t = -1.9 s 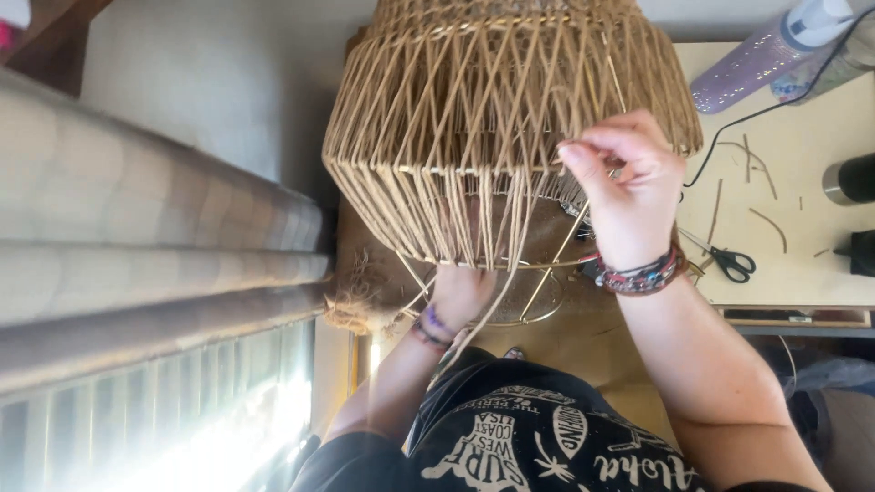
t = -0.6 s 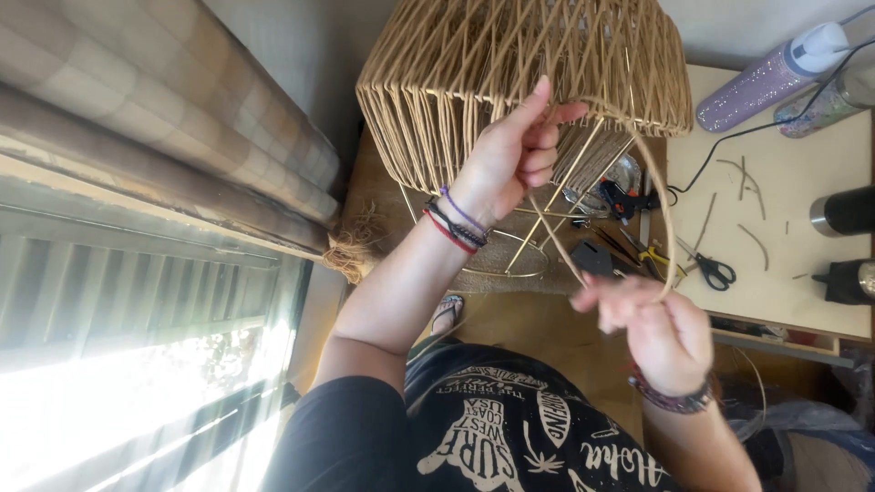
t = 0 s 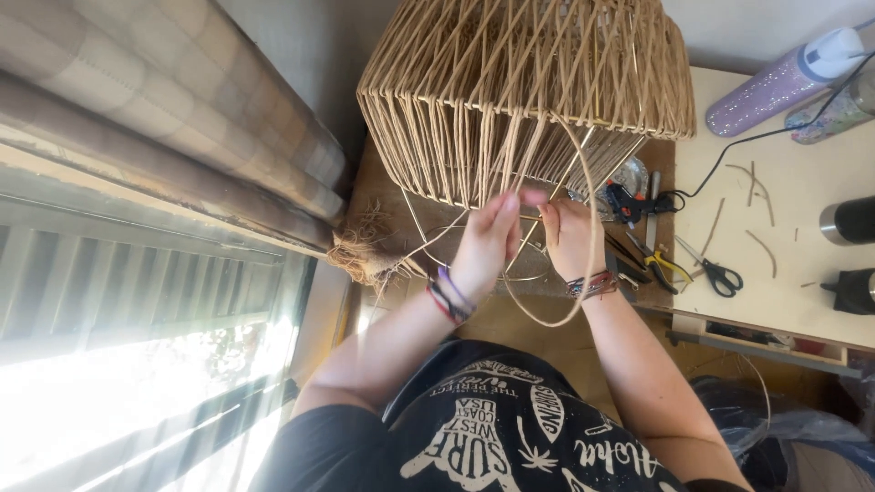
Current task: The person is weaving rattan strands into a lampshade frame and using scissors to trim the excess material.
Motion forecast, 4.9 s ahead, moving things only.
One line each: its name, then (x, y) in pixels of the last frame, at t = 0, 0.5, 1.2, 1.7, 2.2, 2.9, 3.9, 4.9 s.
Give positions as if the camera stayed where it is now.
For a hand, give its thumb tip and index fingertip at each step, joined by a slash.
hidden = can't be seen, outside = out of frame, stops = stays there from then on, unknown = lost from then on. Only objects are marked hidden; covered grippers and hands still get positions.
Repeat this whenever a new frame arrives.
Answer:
woven rattan lampshade with gold wire frame: (525, 104) (521, 118) (529, 117) (528, 117) (530, 122) (530, 122) (536, 96) (538, 36)
long rattan strand: (593, 225) (561, 208) (533, 300) (570, 199) (555, 209) (555, 229) (515, 187) (562, 53)
left hand: (514, 194)/(543, 190) (515, 226)/(531, 231) (522, 227)/(537, 241) (523, 231)/(535, 245) (526, 235)/(539, 246) (524, 232)/(544, 239) (497, 187)/(497, 187) (579, 87)/(568, 57)
right hand: (537, 208)/(547, 215) (552, 206)/(557, 215) (549, 252)/(549, 236) (554, 261)/(556, 239) (550, 274)/(545, 258) (560, 312)/(565, 317) (517, 221)/(538, 218) (565, 50)/(589, 45)

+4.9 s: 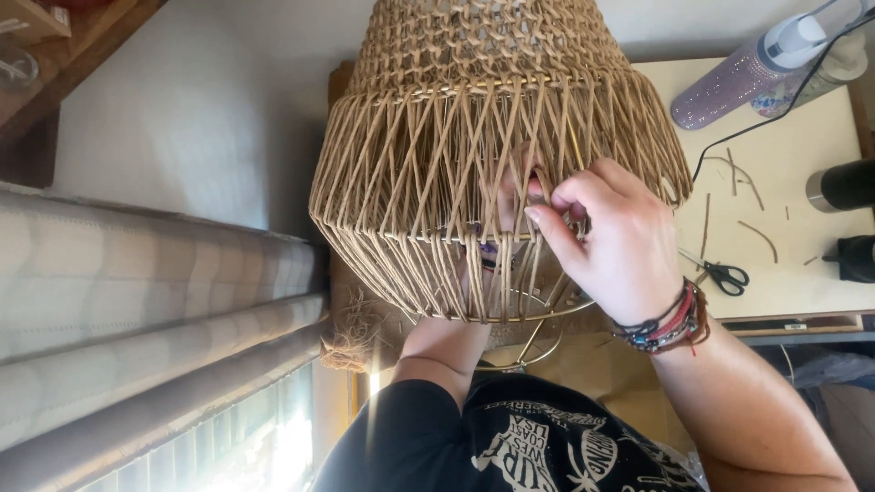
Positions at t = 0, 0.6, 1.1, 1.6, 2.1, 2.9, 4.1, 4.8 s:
woven rattan lampshade with gold wire frame: (499, 171) (510, 251) (521, 281) (497, 231) (503, 239) (510, 237) stops
long rattan strand: (530, 184) (537, 231) (710, 401) (671, 333) (580, 286) (550, 382) (569, 365) (533, 306)
left hand: (552, 197)/(532, 169) (538, 376)/(531, 349) (483, 280)/(577, 274) (524, 343)/(550, 318) (519, 337)/(541, 343) (534, 345)/(556, 363) (529, 341)/(547, 356) (528, 339)/(534, 357)
right hand: (539, 205)/(567, 201) (541, 262)/(545, 269) outside (537, 341)/(554, 326) (577, 361)/(566, 353) (553, 396)/(574, 402) (592, 426)/(597, 406) (550, 386)/(566, 336)

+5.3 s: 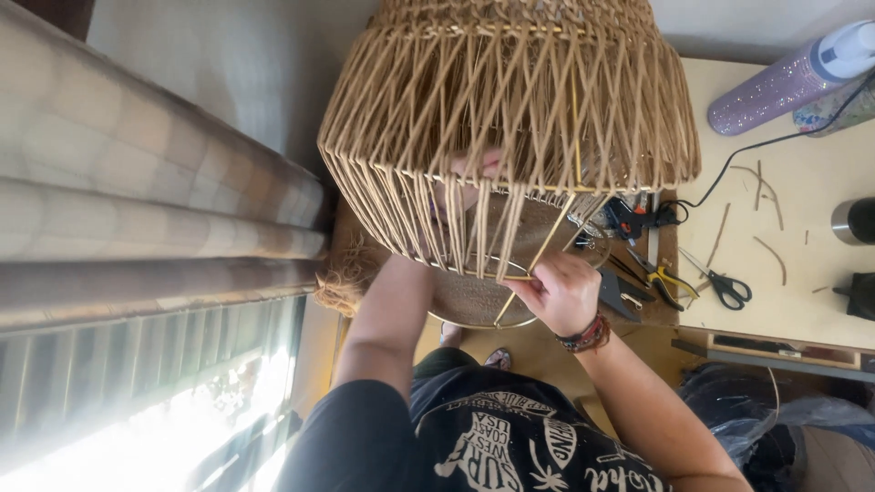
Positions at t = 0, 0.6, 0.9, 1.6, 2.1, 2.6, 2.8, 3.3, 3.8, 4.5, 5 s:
woven rattan lampshade with gold wire frame: (509, 144) (501, 130) (503, 123) (505, 153) (491, 202) (482, 197) (482, 196) (491, 175) (496, 172) (490, 174) (498, 176)
long rattan strand: (509, 225) (522, 159) (543, 143) (570, 127) (668, 330) (642, 302) (558, 372) (564, 281) (521, 308) (510, 363) (543, 316)
left hand: (478, 211)/(481, 199) (505, 137)/(548, 127) (498, 141)/(547, 121) (508, 302)/(495, 251) (459, 192)/(568, 224) (516, 209)/(550, 210) (505, 210)/(537, 204) (492, 294)/(515, 305) (504, 282)/(524, 296) (498, 284)/(516, 302) (506, 291)/(524, 309)
right hand: (501, 282)/(542, 288) (524, 273)/(543, 260) (534, 165)/(558, 158) (568, 179)/(574, 166) (603, 375)/(588, 384) (669, 372)/(617, 410) (571, 279)/(550, 259) (502, 291)/(524, 289) (543, 336)/(544, 346) (538, 360)/(550, 360) (558, 346)/(574, 356)

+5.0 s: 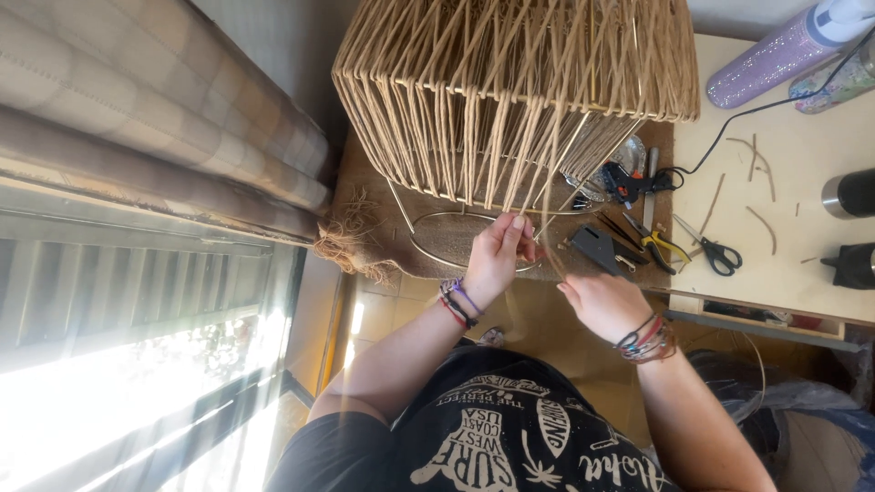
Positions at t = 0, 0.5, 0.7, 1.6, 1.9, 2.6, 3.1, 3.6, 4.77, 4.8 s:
woven rattan lampshade with gold wire frame: (515, 98) (510, 98) (513, 97) (513, 95) (514, 66) (511, 15) outside (514, 66) (511, 94) (512, 93)
long rattan strand: (550, 246) (562, 207) (532, 247) (509, 181) (495, 164) (528, 53) outside outside (552, 173) (553, 172)
left hand: (516, 216)/(532, 235) (513, 218)/(532, 231) (514, 218)/(527, 230) (473, 214)/(452, 210) (485, 91)/(513, 99) (493, 29)/(548, 56) (529, 127)/(503, 51) (500, 91)/(570, 122) (501, 213)/(523, 227) (501, 212)/(523, 227)
right hand: (562, 278)/(576, 292) (539, 273)/(555, 210) (550, 271)/(546, 262) (501, 224)/(530, 227) (499, 213)/(529, 219) (568, 36)/(573, 26) (543, 30)/(555, 28) (573, 84)/(562, 84) (523, 216)/(538, 213) (525, 215)/(539, 212)

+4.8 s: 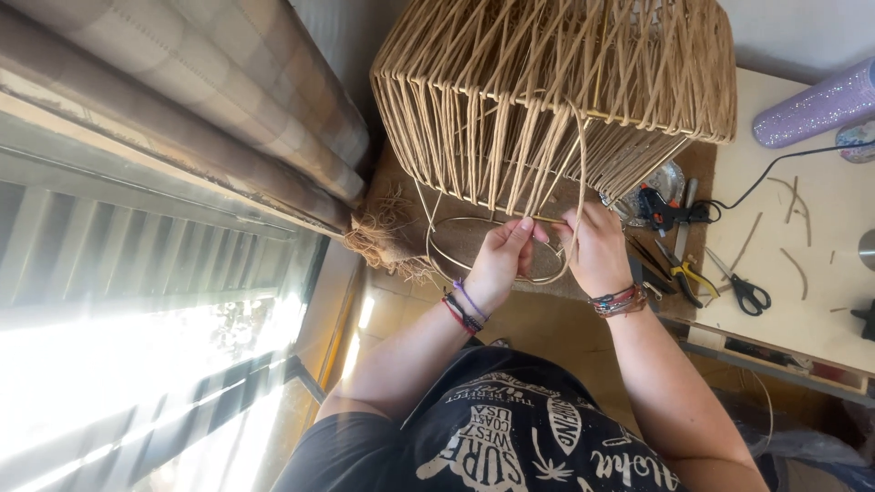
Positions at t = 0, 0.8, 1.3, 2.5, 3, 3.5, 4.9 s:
woven rattan lampshade with gold wire frame: (551, 104) (553, 100) (549, 103) (556, 104) (567, 77) (575, 56) (584, 40)
long rattan strand: (582, 184) (558, 199) (547, 236) (532, 192) (545, 163) (564, 134) (594, 83)
left hand: (527, 218)/(547, 235) (530, 221)/(543, 248) (530, 223)/(541, 248) (526, 195)/(516, 198) (561, 101)/(563, 105) (531, 73)/(587, 90) (572, 111)/(572, 100)
right hand: (550, 223)/(564, 222) (566, 249)/(558, 228) (561, 262)/(547, 244) (535, 227)/(562, 242) (535, 211)/(567, 233) (534, 201)/(563, 217) (628, 76)/(637, 66)

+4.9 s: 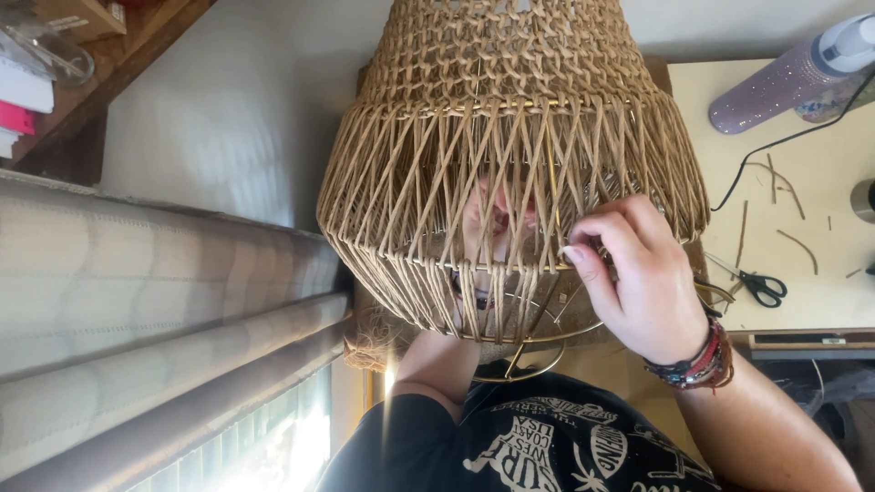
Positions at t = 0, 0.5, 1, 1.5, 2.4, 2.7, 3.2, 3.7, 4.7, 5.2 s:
woven rattan lampshade with gold wire frame: (511, 184) (521, 211) (544, 306) (533, 310) (522, 265) (513, 271) (511, 286) (523, 307) (512, 272) (519, 281)
long rattan strand: (536, 225) (567, 231) (571, 303) (578, 264) (532, 342) (648, 419) outside outside (397, 415) (397, 447)
left hand: (521, 233)/(519, 226) (511, 265)/(523, 242) (568, 353)/(561, 344) (567, 278)/(562, 279) (531, 370)/(544, 377) (583, 461)/(578, 385) (557, 376)/(536, 343) (564, 383)/(561, 378) (531, 288)/(588, 276) (533, 295)/(574, 315)
right hand: (571, 244)/(577, 235) (560, 253)/(584, 246) (581, 286)/(591, 283) (561, 279)/(572, 278) (544, 245)/(558, 253) (554, 249)/(579, 258) (564, 254)/(572, 262) (577, 300)/(590, 303) (547, 290)/(575, 293) (565, 337)/(574, 320)

